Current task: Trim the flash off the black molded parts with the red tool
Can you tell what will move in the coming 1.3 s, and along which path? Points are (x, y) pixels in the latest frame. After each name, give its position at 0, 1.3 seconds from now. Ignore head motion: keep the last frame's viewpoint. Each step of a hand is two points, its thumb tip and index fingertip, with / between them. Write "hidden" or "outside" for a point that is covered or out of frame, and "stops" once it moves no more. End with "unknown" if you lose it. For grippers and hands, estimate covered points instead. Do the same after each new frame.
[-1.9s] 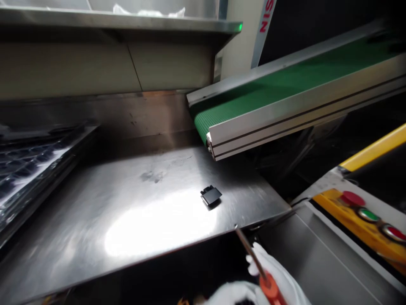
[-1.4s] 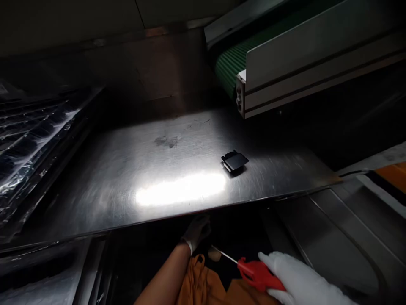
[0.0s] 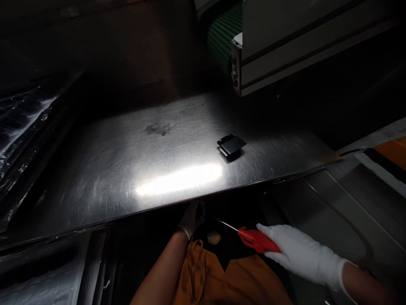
red tool with thin metal tip: (255, 240) (257, 249)
right hand: (270, 252)/(256, 229) (270, 259)/(258, 238)

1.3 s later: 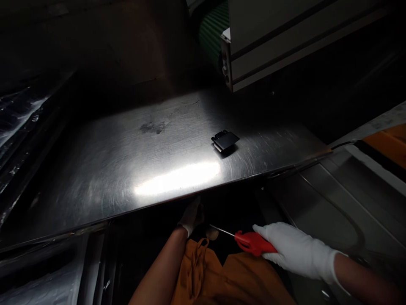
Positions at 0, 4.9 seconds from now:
left hand: (203, 201)/(204, 204) (196, 202)/(195, 205)

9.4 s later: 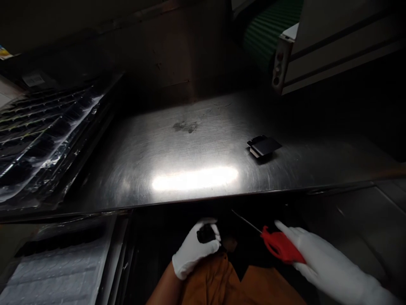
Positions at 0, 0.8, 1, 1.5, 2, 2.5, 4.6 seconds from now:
red tool with thin metal tip: (279, 246) (269, 263) (267, 259) (264, 261) (256, 259) (258, 249) hidden
black molded plastic part: (206, 234) (212, 229) (213, 232) (212, 233) (199, 219) (190, 218) (50, 203)
left hand: (220, 246)/(216, 223) (209, 232)/(220, 222) (209, 233)/(222, 223) (206, 236)/(222, 224) (206, 214)/(201, 205) (190, 209)/(187, 207) (64, 206)/(50, 165)
right hand: (297, 258)/(274, 224) (282, 280)/(265, 247) (276, 276)/(267, 264) (270, 273)/(264, 266) (273, 272)/(254, 237) (276, 259)/(256, 230) unknown

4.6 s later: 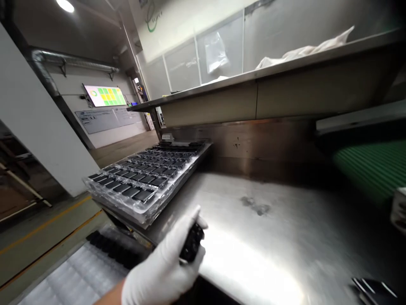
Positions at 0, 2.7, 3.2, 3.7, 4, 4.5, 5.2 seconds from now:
black molded plastic part: hidden (364, 283) hidden hidden hidden hidden outside
left hand: (199, 250)/(195, 213) outside/(402, 290) unknown

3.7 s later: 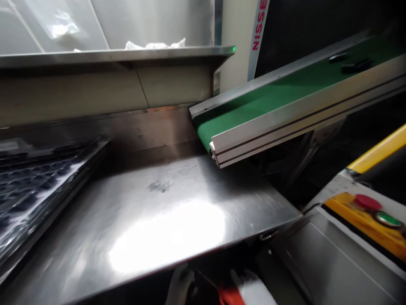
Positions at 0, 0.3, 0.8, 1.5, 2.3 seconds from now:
red tool with thin metal tip: (230, 296) outside outside outside outside
left hand: (194, 269)/(188, 268) (195, 274)/(192, 266) (197, 281)/(194, 268) (198, 290)/(195, 266) (202, 290)/(197, 266)
right hand: outside/(230, 275) outside outside outside outside

